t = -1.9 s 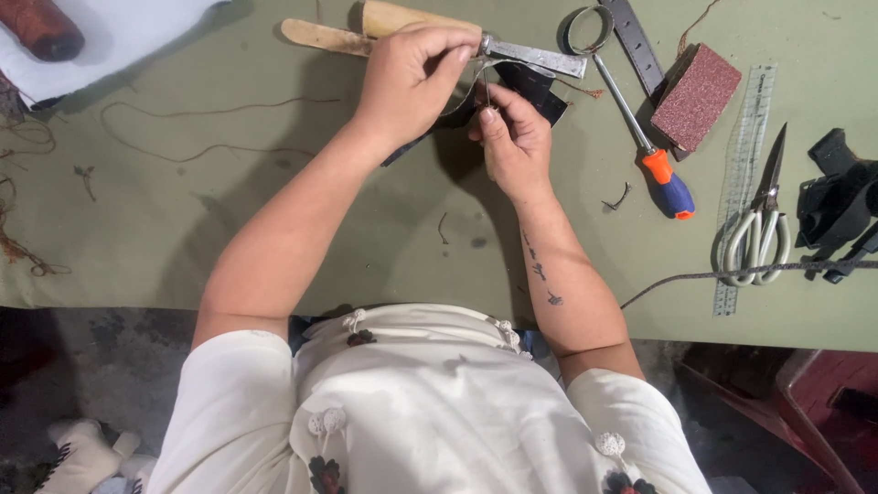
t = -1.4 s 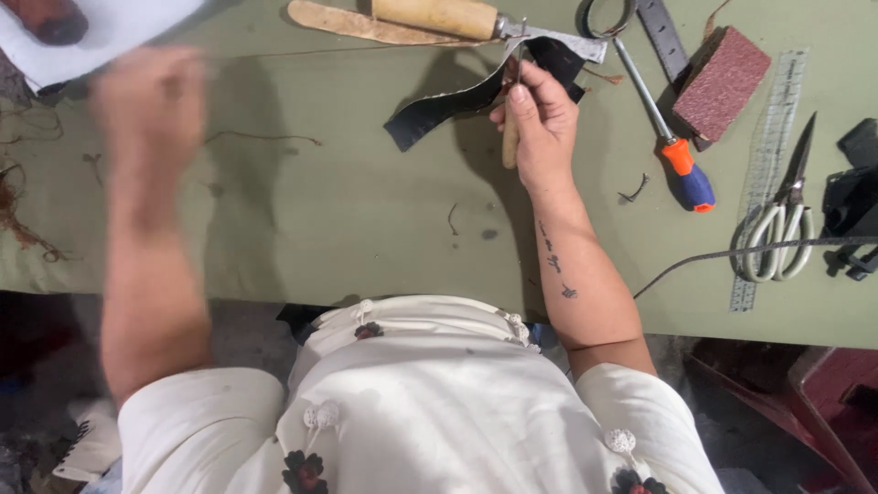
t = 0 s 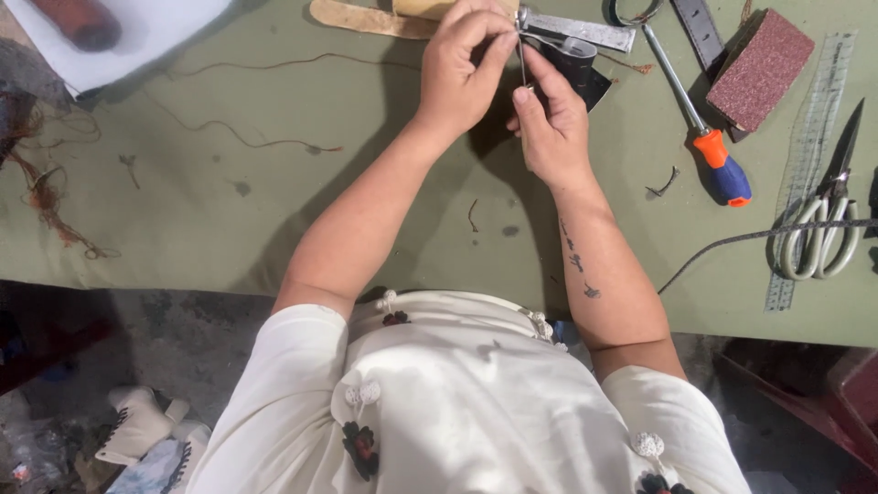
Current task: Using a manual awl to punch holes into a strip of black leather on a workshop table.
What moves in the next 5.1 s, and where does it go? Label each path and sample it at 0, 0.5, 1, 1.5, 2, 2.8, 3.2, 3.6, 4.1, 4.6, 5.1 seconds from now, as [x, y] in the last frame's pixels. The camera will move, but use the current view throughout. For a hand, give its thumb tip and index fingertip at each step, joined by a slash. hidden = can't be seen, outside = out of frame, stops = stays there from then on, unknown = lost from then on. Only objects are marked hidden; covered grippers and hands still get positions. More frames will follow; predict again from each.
black leather strip: [549, 55] [540, 53] [532, 56] [520, 44] [511, 47] [521, 47] [528, 49] [505, 66] [522, 66] [510, 84] [502, 88]
wooden-handled awl: [528, 99] [526, 100] [522, 107] [517, 107] [518, 106] [518, 110] [523, 108] [524, 106] [538, 94] [528, 117] [532, 116]
left hand: [511, 30]/[511, 41] [497, 29]/[496, 43] [489, 22]/[480, 42] [489, 15]/[487, 33] [490, 18]/[474, 45] [493, 21]/[479, 45] [496, 29]/[497, 46] [489, 55]/[507, 61] [499, 70]/[502, 79] [500, 71]/[537, 19] [495, 62]/[510, 64]
right hand: [520, 88]/[525, 47] [511, 102]/[517, 59] [516, 99]/[509, 61] [513, 104]/[509, 66] [512, 104]/[508, 73] [511, 101]/[505, 80] [513, 100]/[509, 80] [530, 93]/[516, 68] [546, 83]/[527, 73] [536, 97]/[519, 113] [546, 95]/[523, 92]

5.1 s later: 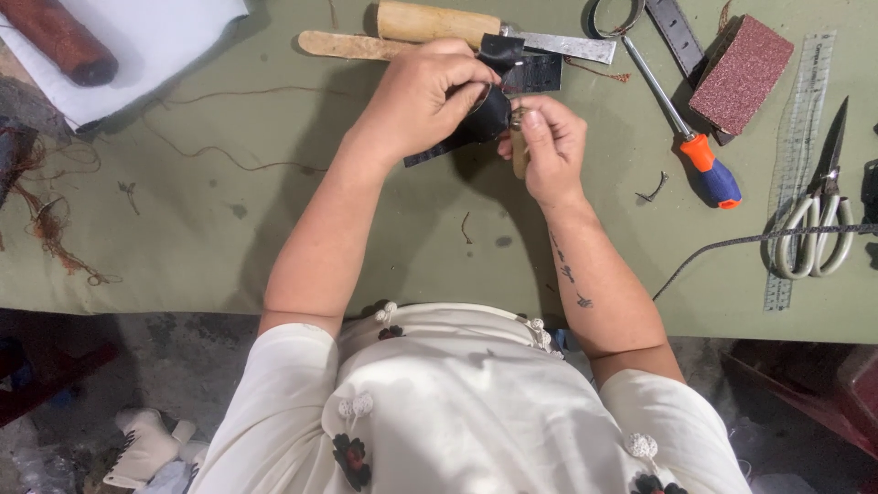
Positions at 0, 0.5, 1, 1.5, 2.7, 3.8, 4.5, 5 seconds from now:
black leather strip: [487, 107] [377, 46] [323, 5] outside [489, 131] [21, 32] [222, 55] [305, 65]
wooden-handled awl: [519, 132] [635, 89] [660, 88] [642, 94] [537, 130] [690, 85] [736, 106] [604, 123]
long brown thread: [206, 123] [511, 32] [500, 36] [447, 75] hidden [264, 57] hidden hidden
left hand: [479, 83]/[494, 84] outside outside outside [473, 130]/[480, 122] outside unknown
right hand: [531, 112]/[509, 109] [670, 71]/[629, 59] [709, 67]/[669, 54] [698, 56]/[659, 23] [501, 135]/[508, 126] [673, 50]/[759, 22] [793, 81]/[846, 79] [552, 116]/[571, 73]

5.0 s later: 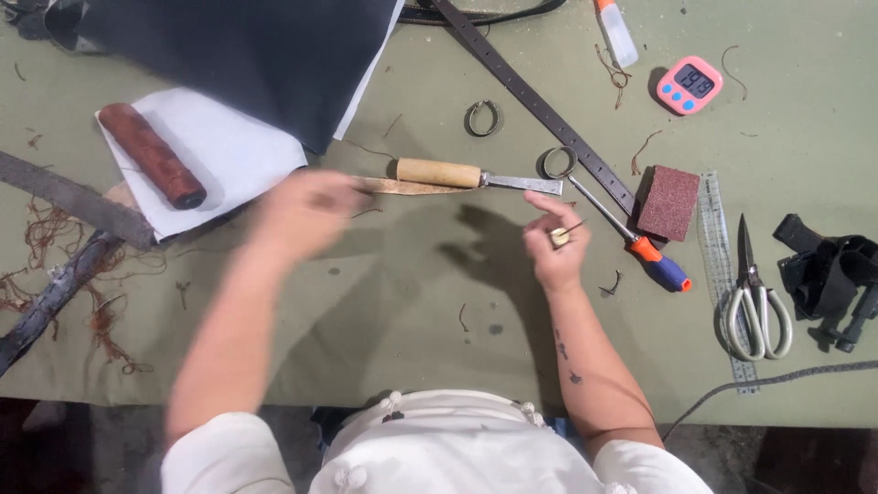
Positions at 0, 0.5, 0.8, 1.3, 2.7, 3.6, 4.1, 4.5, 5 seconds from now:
black leather strip: [343, 200] [505, 235] [498, 212] [483, 207] [501, 187] [477, 186] [492, 180] [487, 185] [495, 217]
wooden-handled awl: [561, 236] [561, 230] [554, 214] [531, 218] [575, 197] [521, 223] [516, 223] [520, 222] [514, 232]
left hand: [333, 200]/[345, 190] [486, 249]/[491, 223] [466, 229]/[465, 221] [430, 208]/[442, 198] [482, 209]/[486, 186] [451, 186]/[446, 196] [467, 206]/[488, 192] [464, 208]/[476, 206] [473, 219]/[475, 219]
right hand: [523, 232]/[533, 204] [531, 216]/[536, 214] [522, 214]/[538, 197] [514, 224]/[523, 205] [554, 196]/[558, 189] [497, 222]/[513, 197] [489, 232]/[498, 206] [492, 226]/[506, 198] [490, 233]/[496, 214]

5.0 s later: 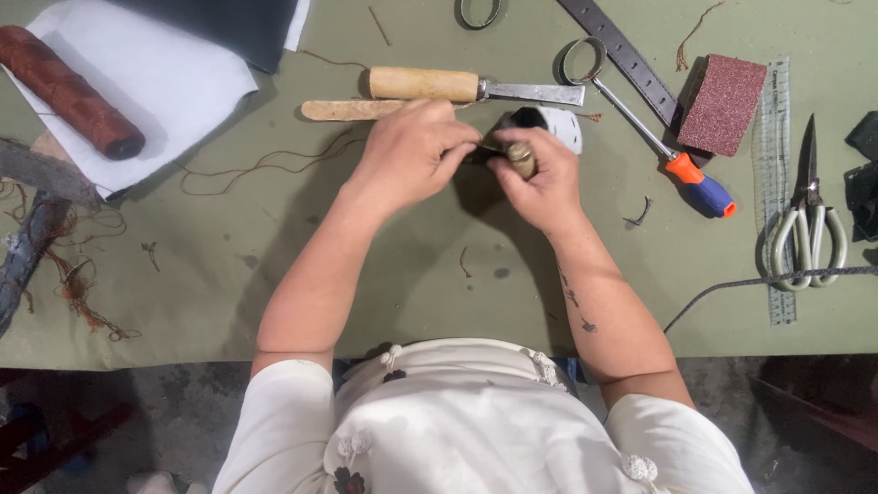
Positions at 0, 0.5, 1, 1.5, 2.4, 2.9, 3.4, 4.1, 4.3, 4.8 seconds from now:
black leather strip: [497, 140] [510, 109] [502, 118] [503, 126] [490, 100] [445, 111] [449, 109] [459, 103] stops
wooden-handled awl: [521, 156] [583, 143] [546, 148] [561, 137] [656, 126] [496, 155] [493, 155] [495, 157] [495, 158] [505, 154]
left hand: [468, 146]/[472, 146] [505, 167]/[510, 142] [499, 146]/[501, 121] [497, 163]/[521, 127] [461, 137]/[479, 115] [445, 114]/[457, 96] [451, 116]/[461, 92] [461, 122]/[467, 94] [460, 126]/[467, 93] [460, 106]/[466, 89]
right hand: [492, 160]/[499, 135] [543, 133]/[559, 119] [512, 155]/[520, 135] [524, 131]/[541, 99] [647, 100]/[666, 82] [492, 162]/[487, 128] [486, 163]/[480, 138] [488, 163]/[480, 138] [490, 163]/[482, 137] [492, 160]/[496, 127]

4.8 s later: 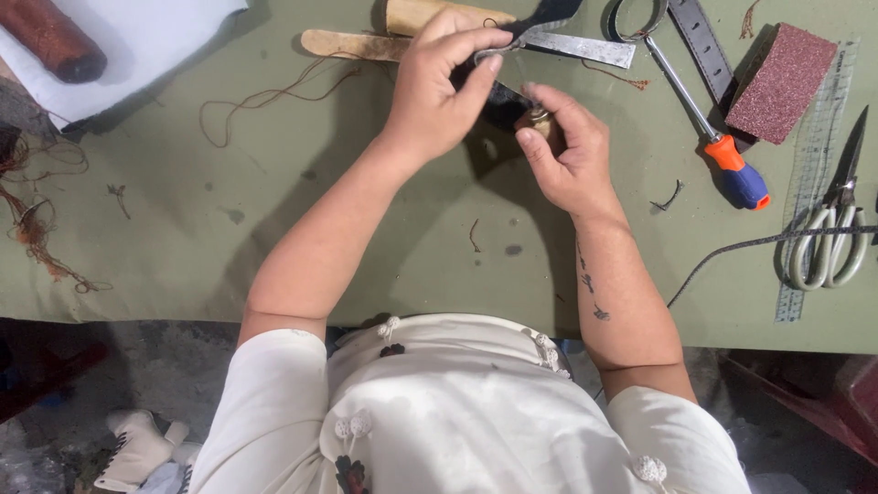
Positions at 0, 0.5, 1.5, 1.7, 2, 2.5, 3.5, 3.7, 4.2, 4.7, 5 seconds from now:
black leather strip: [497, 52] [532, 98] [531, 64] [547, 83] [524, 95] [493, 75] [476, 71] [476, 74] [470, 72] [470, 79] [471, 81]
wooden-handled awl: [540, 121] [586, 113] [608, 110] [608, 112] [608, 103] [590, 100] [503, 127] stops
left hand: [498, 58]/[509, 36] [502, 89]/[515, 87] [519, 91]/[527, 56] [519, 95]/[532, 79] [510, 101]/[513, 101] [468, 81]/[483, 88] [451, 67]/[483, 73] [452, 69]/[483, 73] [453, 67]/[481, 70] [457, 72]/[483, 74] [457, 73]/[484, 81]
right hand: [525, 127]/[533, 87] [558, 104]/[574, 77] [580, 94]/[602, 76] [578, 94]/[601, 77] [573, 89]/[599, 68] [572, 101]/[590, 54] [506, 138]/[493, 94] [510, 132]/[497, 94] [509, 132]/[496, 94] [506, 129]/[499, 94] [498, 138]/[499, 98]

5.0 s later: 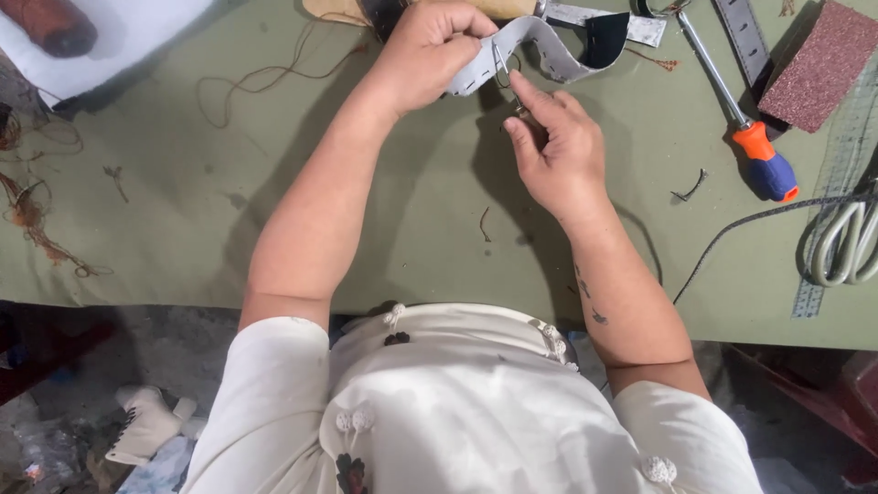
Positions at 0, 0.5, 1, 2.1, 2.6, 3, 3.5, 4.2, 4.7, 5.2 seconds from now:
black leather strip: [487, 58] [488, 48] [487, 48] [519, 35] [524, 36] [524, 43] [531, 65] [527, 58] [533, 57] [502, 38]
wooden-handled awl: [523, 110] [524, 106] [526, 106] [519, 107] [513, 105] [513, 111] [521, 102] [539, 100] [540, 101] [586, 99]
left hand: [472, 48]/[501, 57] [464, 45]/[496, 46] [466, 44]/[496, 41] [498, 30]/[495, 48] [495, 40]/[500, 44] [502, 49]/[503, 51] [514, 69]/[518, 66] [526, 66]/[508, 56] [508, 59]/[517, 49] [332, 15]/outside
right hand: [514, 120]/[516, 76] [519, 115]/[520, 74] [525, 113]/[520, 75] [519, 114]/[516, 72] [518, 118]/[514, 74] [512, 122]/[510, 78] [521, 111]/[521, 69] [531, 111]/[537, 66] [529, 103]/[538, 60] [584, 83]/[584, 51]

